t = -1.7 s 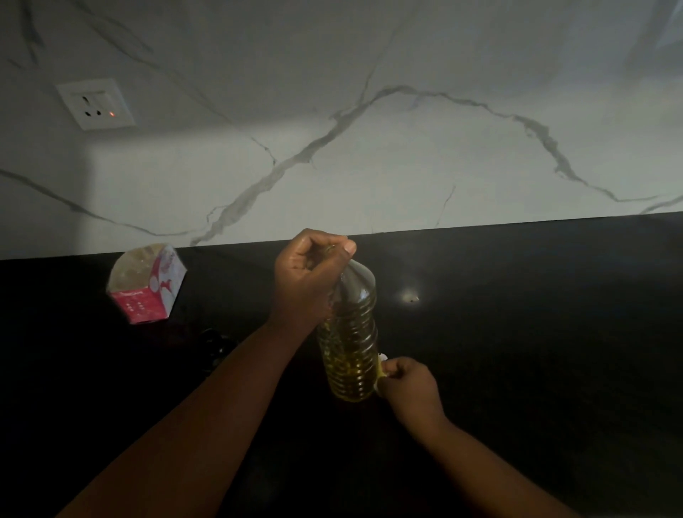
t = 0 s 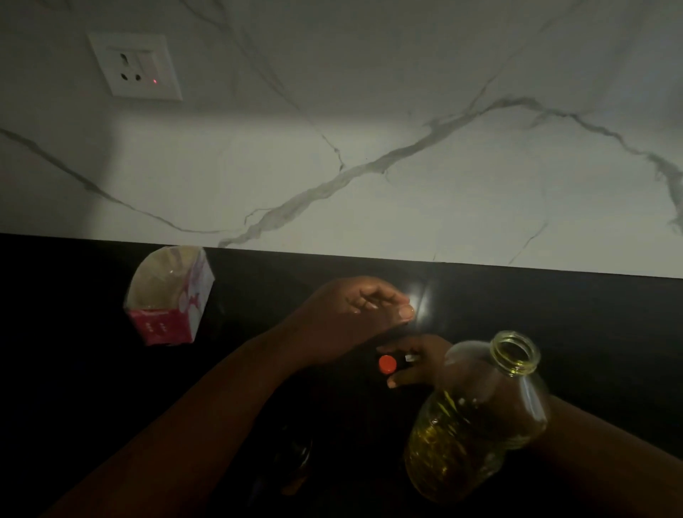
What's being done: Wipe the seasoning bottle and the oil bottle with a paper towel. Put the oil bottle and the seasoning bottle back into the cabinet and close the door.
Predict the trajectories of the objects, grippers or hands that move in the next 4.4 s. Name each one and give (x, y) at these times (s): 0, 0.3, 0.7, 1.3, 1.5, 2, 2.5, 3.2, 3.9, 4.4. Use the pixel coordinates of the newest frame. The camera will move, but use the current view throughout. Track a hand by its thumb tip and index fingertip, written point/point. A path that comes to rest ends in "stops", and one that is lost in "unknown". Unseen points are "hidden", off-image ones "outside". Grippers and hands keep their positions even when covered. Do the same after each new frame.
large clear plastic oil bottle: (475, 419) (475, 419) (473, 438) (463, 438) (462, 437) (464, 444) (476, 455) stops
red bottle cap: (387, 364) (425, 354) (588, 310) (516, 345) (514, 343) (521, 355) (540, 370) stops
crumpled paper towel: (411, 358) (461, 349) (668, 314) (580, 342) (571, 340) (582, 347) outside hidden hidden hidden
left hand: (411, 310)/(414, 297) (417, 315)/(419, 307) (514, 426)/(517, 321) (529, 444)/(526, 353) (531, 443)/(533, 351) (538, 455)/(550, 369) (676, 435)/(636, 308) outside outside outside

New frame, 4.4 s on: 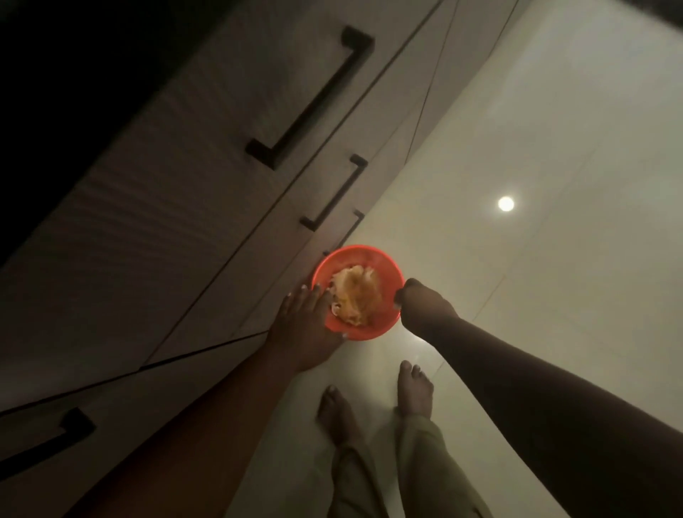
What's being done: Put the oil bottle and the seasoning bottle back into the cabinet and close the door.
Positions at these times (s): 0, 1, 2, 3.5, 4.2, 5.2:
left hand: (346, 331)/(327, 282) (337, 334)/(298, 291) unknown
right hand: (408, 308)/(395, 302) (374, 339)/(348, 297) unknown

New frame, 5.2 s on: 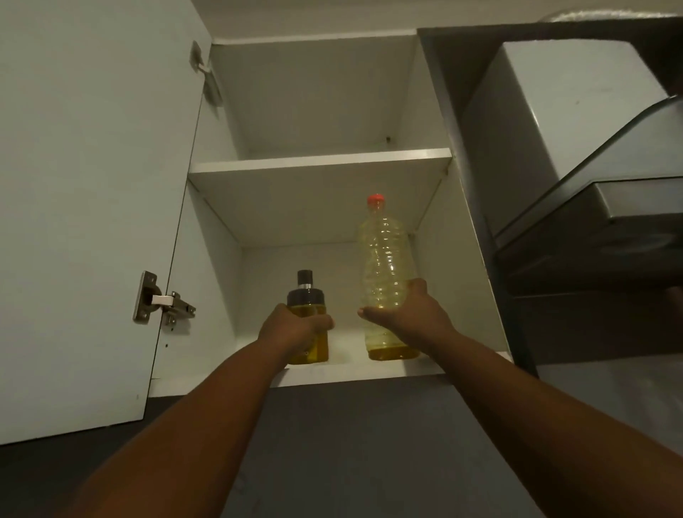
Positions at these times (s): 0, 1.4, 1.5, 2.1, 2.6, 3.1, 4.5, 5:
red bottle cap: (376, 200) (368, 220) (368, 220) (368, 220) (368, 220) (368, 220) hidden hidden
small seasoning bottle with dark cap: (307, 320) (286, 308) (286, 308) (286, 308) (286, 308) (286, 308) hidden hidden
cabinet door with WS 14 instruction sheet: (85, 214) (85, 214) (85, 214) (85, 214) (85, 214) (1, 32) (319, 152) (321, 185)
left hand: (334, 321)/(306, 312) (359, 328)/(300, 280) (361, 352)/(304, 293) (239, 383)/(173, 279) unknown
right hand: (359, 310)/(402, 283) (370, 332)/(404, 288) (373, 348)/(406, 301) (256, 362)/(309, 248) unknown

